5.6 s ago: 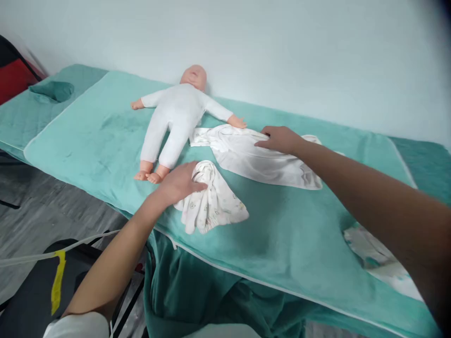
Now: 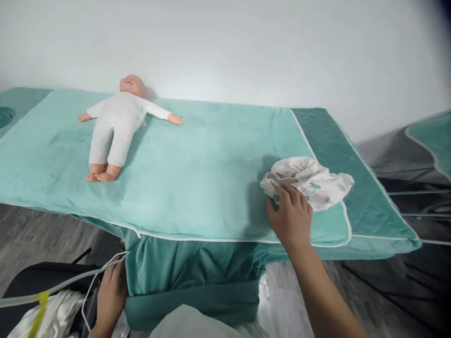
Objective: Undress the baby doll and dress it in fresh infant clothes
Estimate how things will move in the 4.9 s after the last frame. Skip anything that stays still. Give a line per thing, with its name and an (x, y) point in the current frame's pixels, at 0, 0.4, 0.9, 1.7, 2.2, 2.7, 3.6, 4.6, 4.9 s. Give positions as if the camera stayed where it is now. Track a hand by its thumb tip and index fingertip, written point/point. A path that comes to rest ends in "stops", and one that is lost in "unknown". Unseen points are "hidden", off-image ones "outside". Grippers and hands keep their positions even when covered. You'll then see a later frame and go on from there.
white baby shirt with teal prints: (319, 191) (312, 176) (219, 175) (215, 153) (186, 191) (196, 187) (203, 185) (138, 254) (167, 242)
white baby pants with teal prints: (297, 176) (288, 165) (248, 159) (228, 133) (245, 164) (318, 116) (303, 181) (306, 200) (306, 200)
left hand: (123, 275)/(126, 257) (167, 237)/(174, 227) (203, 180)/(201, 173) (200, 180)/(200, 170) (173, 179)/(192, 178) (170, 178)/(189, 180) (170, 175)/(188, 187) (137, 164)/(156, 173) (155, 184)/(163, 190)
right hand: (271, 200)/(273, 185) (276, 172)/(281, 166) (224, 181)/(225, 163) (246, 125)/(245, 132) (198, 171)/(196, 158) (336, 118)/(326, 122) (296, 193)/(305, 185) (183, 222)/(182, 213) (192, 229)/(190, 236)

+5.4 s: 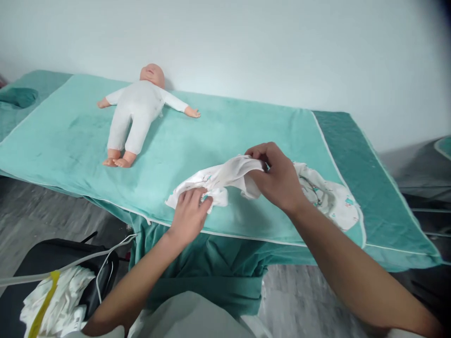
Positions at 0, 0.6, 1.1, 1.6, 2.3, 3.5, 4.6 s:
white baby shirt with teal prints: (220, 178) (216, 187) (217, 188) (249, 150) (240, 169) (229, 173) (216, 162)
left hand: (204, 209)/(215, 202) (193, 176)/(189, 167) (213, 166)/(216, 164) (204, 110)/(208, 97) (188, 124)/(181, 119) (175, 140)/(164, 139) (206, 146)/(203, 137)
right hand: (251, 172)/(254, 163) (237, 183)/(235, 175) (224, 176)/(226, 172) (335, 99)/(306, 97) (313, 149)/(295, 144) (300, 150)/(283, 150) (224, 143)/(232, 135)

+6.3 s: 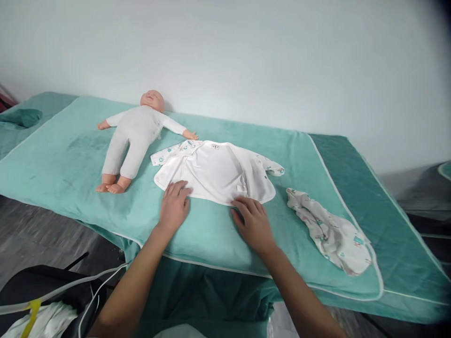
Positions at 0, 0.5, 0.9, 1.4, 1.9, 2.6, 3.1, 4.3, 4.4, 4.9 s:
left hand: (183, 198)/(191, 191) (181, 193)/(183, 194) (180, 192)/(184, 190) (179, 192)/(184, 190) (177, 190)/(182, 187) (177, 169)/(179, 161) (175, 168)/(174, 158) (177, 174)/(179, 169) (177, 174)/(179, 170) (177, 182)/(181, 178)
right hand: (233, 209)/(230, 203) (241, 201)/(238, 204) (279, 165)/(283, 167) (287, 164)/(295, 158) (269, 170)/(268, 163) (214, 161)/(214, 153) (188, 154)/(188, 144) (181, 162)/(186, 154) (181, 162)/(186, 153) (215, 159)/(224, 149)

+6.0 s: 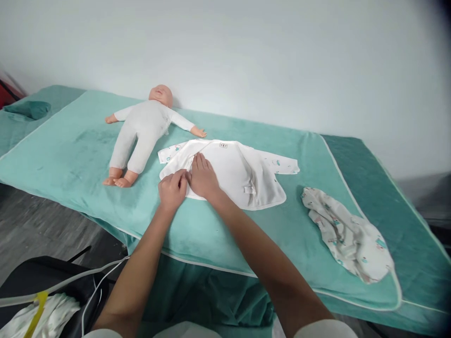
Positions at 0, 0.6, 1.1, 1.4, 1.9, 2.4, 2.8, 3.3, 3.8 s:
baby doll with white cloth body: (147, 122) (147, 122) (147, 122) (147, 122) (147, 122) (149, 122) (151, 122) (213, 140) (232, 155)
left hand: (182, 176)/(185, 171) (181, 176)/(184, 171) (180, 176)/(184, 171) (181, 176)/(185, 171) (171, 176)/(177, 172) (128, 154)/(124, 141) (137, 128)/(143, 131) (204, 153)/(203, 148) (226, 168)/(220, 165)
right hand: (187, 171)/(195, 157) (216, 175)/(224, 161) (226, 178)/(238, 166) (218, 182)/(228, 169) (225, 164)/(234, 154) (165, 108)/(180, 107) (154, 100)/(167, 102) (220, 107)/(230, 104) (235, 127)/(249, 114)

